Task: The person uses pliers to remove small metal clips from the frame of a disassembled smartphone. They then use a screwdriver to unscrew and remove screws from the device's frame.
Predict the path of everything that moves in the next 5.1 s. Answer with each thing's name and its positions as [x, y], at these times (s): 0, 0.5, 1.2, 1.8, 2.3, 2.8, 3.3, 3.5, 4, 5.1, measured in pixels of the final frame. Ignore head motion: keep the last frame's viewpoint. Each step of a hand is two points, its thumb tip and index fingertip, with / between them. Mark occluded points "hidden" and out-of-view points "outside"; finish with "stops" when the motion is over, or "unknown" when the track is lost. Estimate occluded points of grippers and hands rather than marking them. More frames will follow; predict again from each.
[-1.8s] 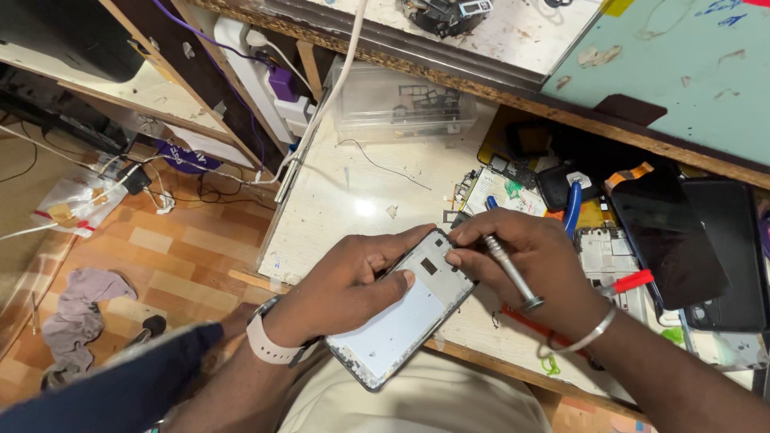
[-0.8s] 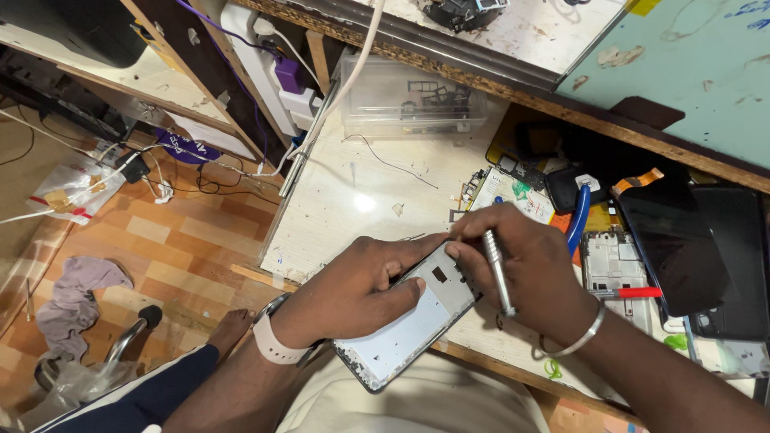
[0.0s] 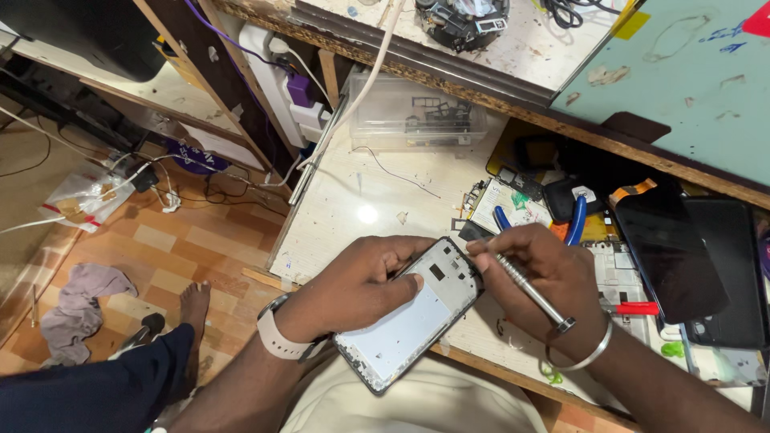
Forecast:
disassembled smartphone frame: [409, 315] [407, 316] [404, 317] [403, 323] [400, 329] [417, 316] [410, 253] [411, 264] [411, 272] [405, 277]
silver precision screwdriver: [525, 286] [515, 283] [519, 266] [473, 279] [483, 309] [500, 272] [543, 262] [571, 301] [546, 327] [525, 345]
left hand: [416, 285]/[450, 253] [415, 285]/[449, 256] [412, 286]/[450, 253] [418, 295]/[456, 272] [409, 304]/[441, 278] [407, 278]/[432, 239] [379, 228]/[386, 209] [384, 238]/[390, 211] [382, 246]/[389, 214] [382, 259]/[403, 239]
right hand: [482, 258]/[487, 246] [473, 272]/[474, 257] [465, 259]/[467, 246] [462, 267]/[457, 240] [472, 271]/[457, 244] [468, 246]/[466, 239] [511, 247]/[499, 230] [534, 282]/[536, 265] [495, 311]/[503, 283] [477, 318]/[476, 297]

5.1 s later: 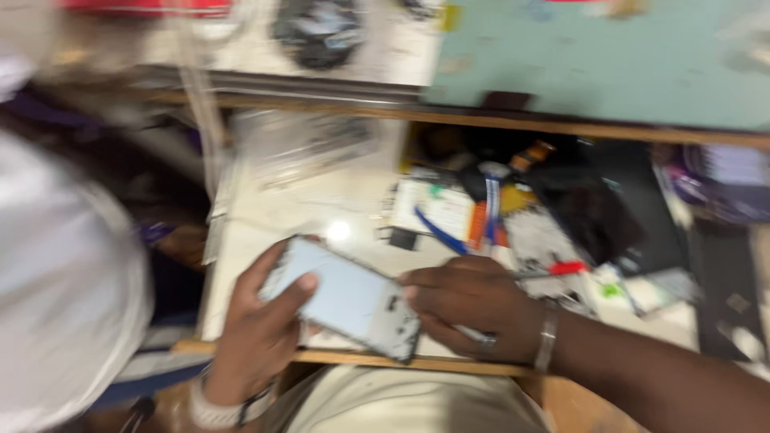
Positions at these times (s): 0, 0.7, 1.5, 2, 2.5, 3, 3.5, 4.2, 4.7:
disassembled smartphone frame: [340, 298] [362, 309] [365, 302] [366, 304] [382, 323] [370, 308] [380, 316] [380, 319] [381, 339]
silver precision screwdriver: [467, 331] [423, 315] [429, 299] [424, 298] [412, 299] [428, 306] [415, 292] [466, 250] [432, 302]
left hand: [313, 288]/[328, 263] [336, 283]/[352, 247] [341, 280]/[350, 241] [344, 281]/[352, 242] [356, 293]/[367, 259] [344, 282]/[354, 244] [357, 288]/[368, 258] [356, 290]/[369, 260] [355, 296]/[371, 265]
right hand: [419, 317]/[410, 298] [380, 299]/[375, 281] [386, 283]/[391, 270] [384, 284]/[384, 272] [374, 286]/[369, 267] [389, 300]/[393, 286] [379, 274]/[379, 263] [413, 252]/[410, 245] [389, 294]/[377, 274]

